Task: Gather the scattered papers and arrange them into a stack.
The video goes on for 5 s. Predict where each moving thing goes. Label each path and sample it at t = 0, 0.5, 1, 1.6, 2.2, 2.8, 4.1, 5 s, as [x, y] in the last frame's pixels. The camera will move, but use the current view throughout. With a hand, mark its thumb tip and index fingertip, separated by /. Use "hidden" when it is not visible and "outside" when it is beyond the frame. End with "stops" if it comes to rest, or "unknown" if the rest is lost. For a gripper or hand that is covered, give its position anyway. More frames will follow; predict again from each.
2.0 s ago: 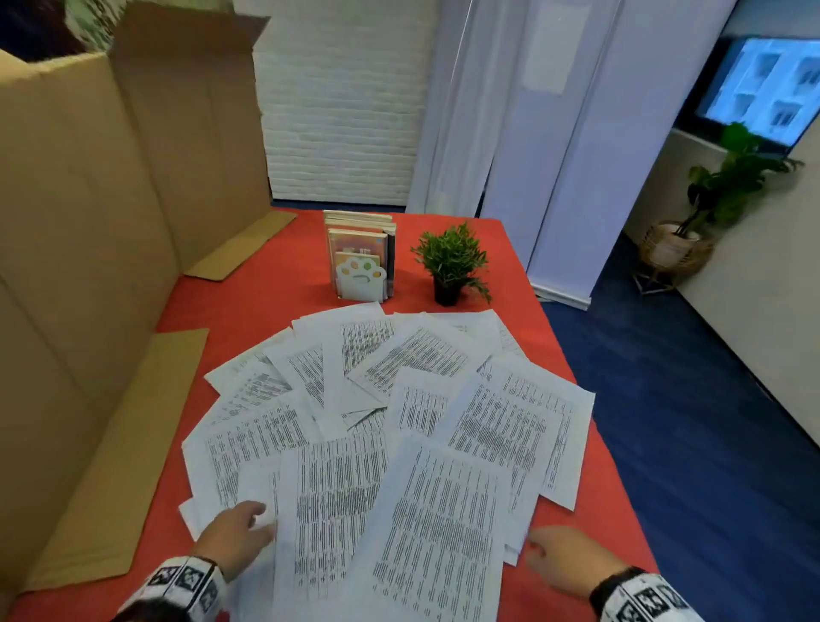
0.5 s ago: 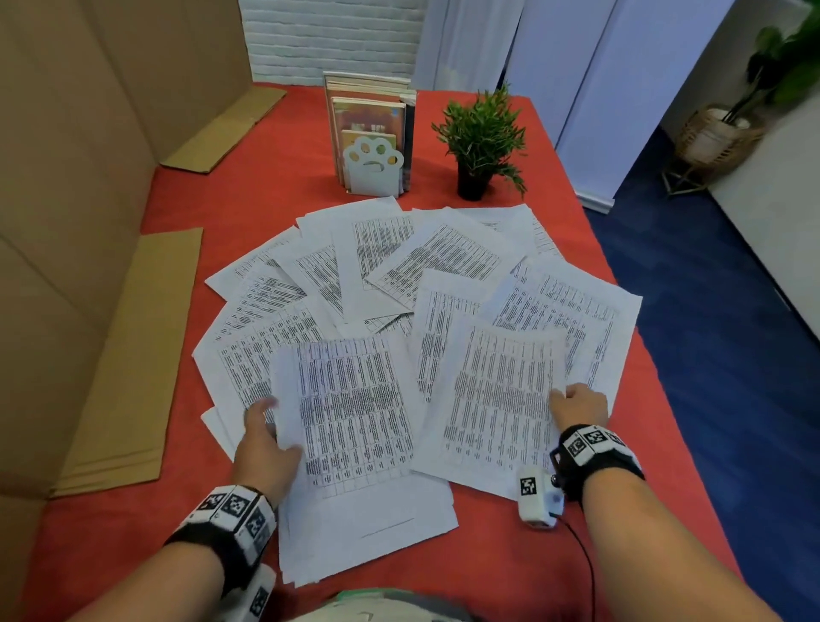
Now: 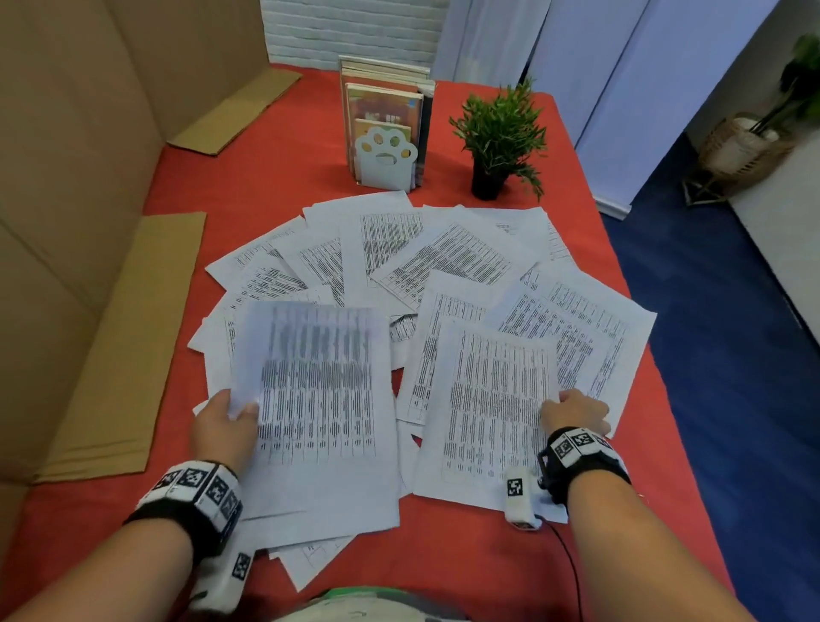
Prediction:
stack of printed papers: [320, 404] [326, 396] [325, 405] [442, 384] [372, 454] [345, 372] [345, 419] [394, 366]
left hand: [250, 404]/[240, 401] [259, 403]/[236, 398] [262, 413]/[247, 401] [256, 439]/[257, 436] [273, 373]/[256, 359] [301, 373]/[286, 358] [293, 419]/[292, 397] [323, 323]/[279, 291]
right hand: [557, 409]/[560, 401] [527, 386]/[527, 384] [517, 371]/[517, 387] [497, 386]/[498, 379] [421, 430]/[429, 390] [600, 369]/[625, 348] [468, 349]/[475, 321] [448, 393]/[459, 344]

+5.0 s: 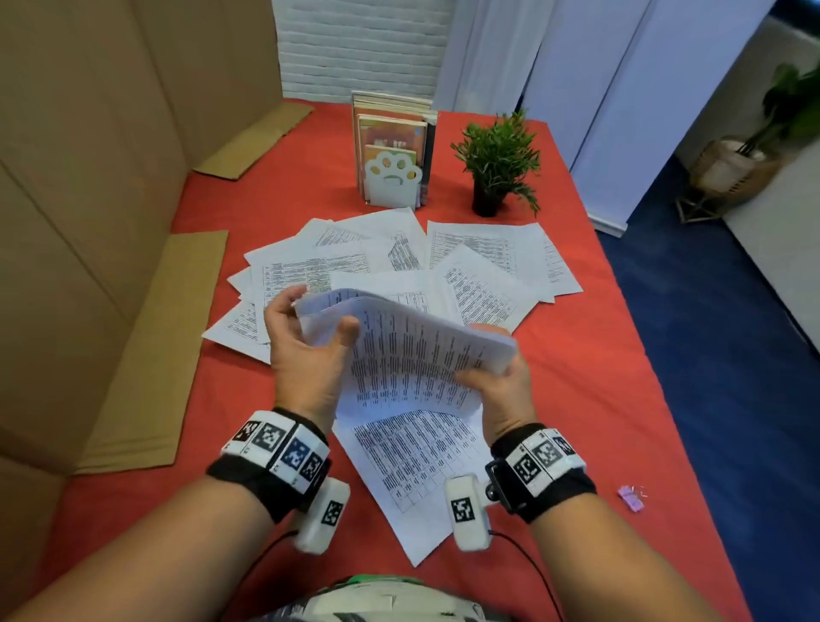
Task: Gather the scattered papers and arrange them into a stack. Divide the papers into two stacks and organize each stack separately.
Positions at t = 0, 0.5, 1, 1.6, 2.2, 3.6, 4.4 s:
stack of printed papers: [407, 353] [407, 350] [411, 348] [399, 330] [535, 333] [592, 359] [592, 359]
stack of printed papers: [384, 263] [384, 263] [384, 263] [384, 263] [384, 263] [384, 305] [350, 354]
left hand: [350, 307]/[310, 285] [363, 341]/[317, 300] [361, 352]/[354, 328] [367, 346]/[360, 327] [350, 366]/[326, 349] [299, 305]/[283, 308] [232, 406]/[212, 390]
right hand: [455, 378]/[465, 334] [448, 378]/[452, 346] [450, 361]/[451, 349] [458, 354]/[462, 365] [612, 379]/[609, 375] [454, 300]/[466, 278] [432, 306]/[436, 293]

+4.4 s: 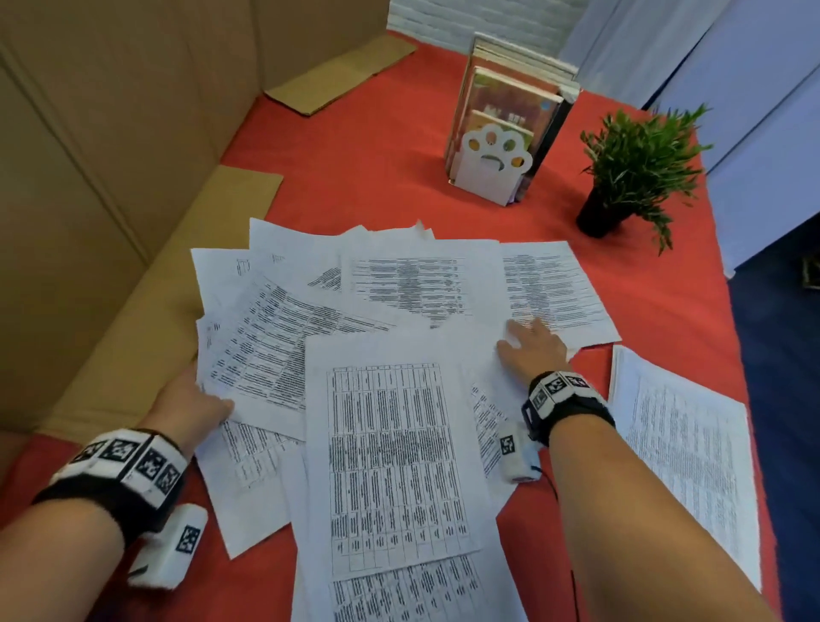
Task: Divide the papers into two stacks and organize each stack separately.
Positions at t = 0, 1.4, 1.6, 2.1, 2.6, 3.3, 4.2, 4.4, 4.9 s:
stack of printed papers: [384, 410] [410, 537] [432, 564] outside [506, 606] [432, 614] [565, 537] [566, 522] [399, 545]
left hand: [230, 402]/[214, 373] [304, 425]/[294, 412] [319, 427]/[298, 416] [222, 422]/[257, 391] [201, 410]/[244, 375] [307, 475]/[318, 435] [360, 479]/[362, 414] [379, 434]/[381, 416] [336, 473]/[322, 419]
right hand: [499, 342]/[506, 323] [535, 488]/[522, 499] [536, 513]/[522, 513] [498, 534]/[494, 534] [586, 525]/[567, 511] [518, 542]/[506, 534] [621, 552]/[615, 531] [602, 526]/[603, 488] [507, 503]/[519, 480]

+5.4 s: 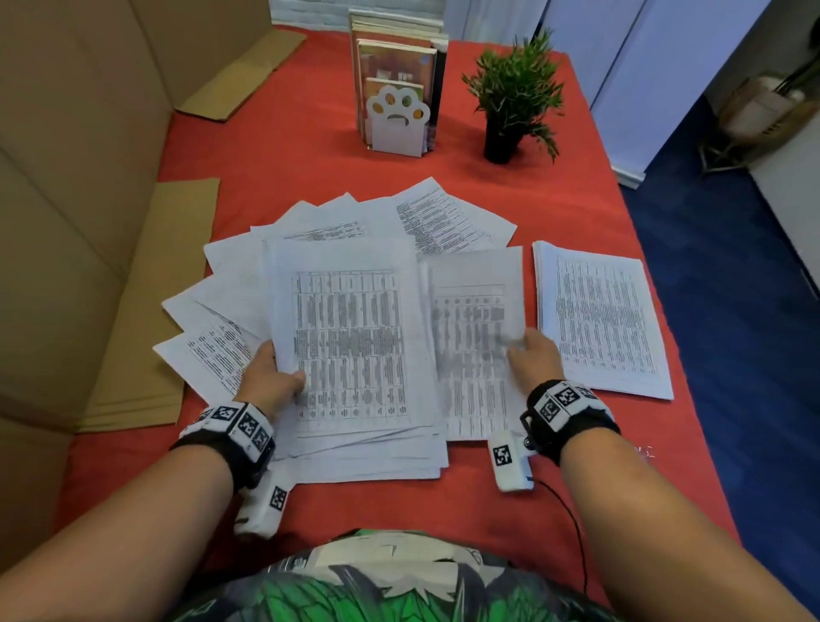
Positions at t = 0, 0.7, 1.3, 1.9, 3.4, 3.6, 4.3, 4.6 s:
stack of printed papers: [356, 349] [426, 371] [476, 299] [421, 303] [367, 340] [357, 350] [300, 325] [305, 317]
left hand: [305, 378]/[297, 345] [317, 347]/[307, 336] [308, 372]/[291, 344] [294, 325]/[294, 320] [324, 355]/[306, 348] [308, 371]/[293, 358] [252, 364]/[237, 350] [255, 360]/[239, 347]
right hand: [519, 349]/[514, 349] [497, 376]/[484, 358] [526, 335]/[521, 334] [473, 335]/[466, 333] [432, 336]/[427, 327] [464, 308]/[473, 293] [522, 308]/[523, 315] [554, 275]/[554, 267]

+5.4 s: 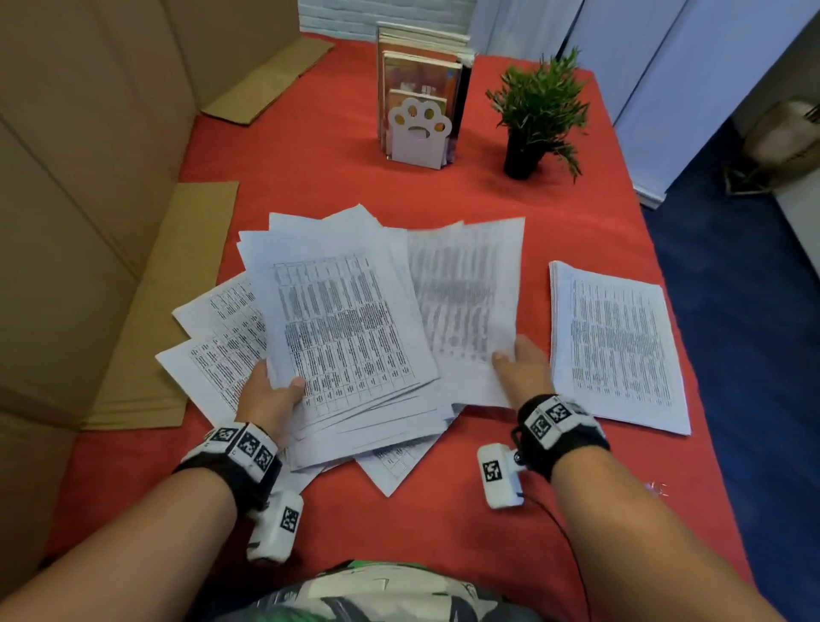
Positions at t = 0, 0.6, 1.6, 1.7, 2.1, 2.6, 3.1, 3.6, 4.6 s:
stack of printed papers: [348, 333] [403, 383] [416, 396] [413, 395] [427, 393] [434, 364] [345, 397] [338, 421] [352, 395]
left hand: [303, 379]/[288, 358] [362, 394]/[357, 391] [340, 380]/[340, 355] [328, 390]/[304, 348] [347, 396]/[337, 350] [327, 391]/[269, 345] [289, 388]/[282, 372] [271, 393]/[267, 396] [287, 378]/[285, 369]
right hand: [501, 350]/[500, 347] [452, 380]/[452, 371] [475, 391]/[473, 371] [471, 388]/[466, 378] [493, 376]/[484, 360] [496, 367]/[488, 342] [437, 327]/[430, 318] [477, 335]/[486, 324] [483, 375]/[476, 358]

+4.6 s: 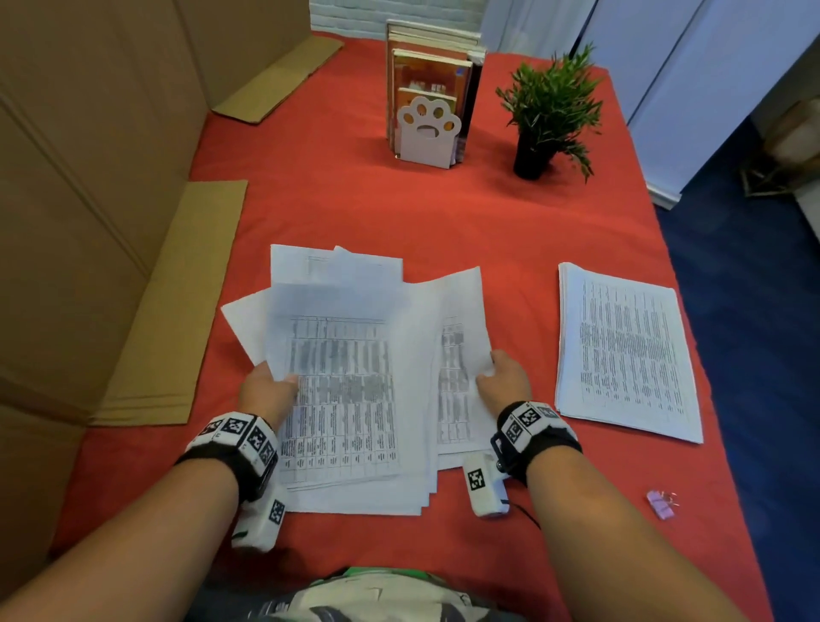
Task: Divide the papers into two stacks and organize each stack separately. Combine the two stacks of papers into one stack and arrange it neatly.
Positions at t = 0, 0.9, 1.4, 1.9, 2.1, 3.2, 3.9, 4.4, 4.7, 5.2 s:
stack of printed papers: [356, 395] [393, 404] [386, 409] [410, 289] [411, 262] [412, 320] [414, 319] [405, 322] [434, 329] [458, 396]
left hand: [291, 377]/[290, 368] [312, 356]/[303, 349] [344, 373]/[332, 365] [351, 309]/[352, 290] [367, 310]/[358, 280] [370, 311]/[326, 270] [378, 331]/[338, 293] [369, 335]/[368, 318] [401, 364]/[399, 337] [421, 404]/[415, 380]
right hand: [489, 378]/[482, 360] [484, 391]/[485, 355] [461, 405]/[464, 359] [482, 308]/[489, 286] [480, 310]/[496, 279] [472, 358]/[482, 311] [448, 341]/[460, 328] [451, 341]/[449, 342] [494, 353]/[487, 347] [692, 413]/[698, 394]

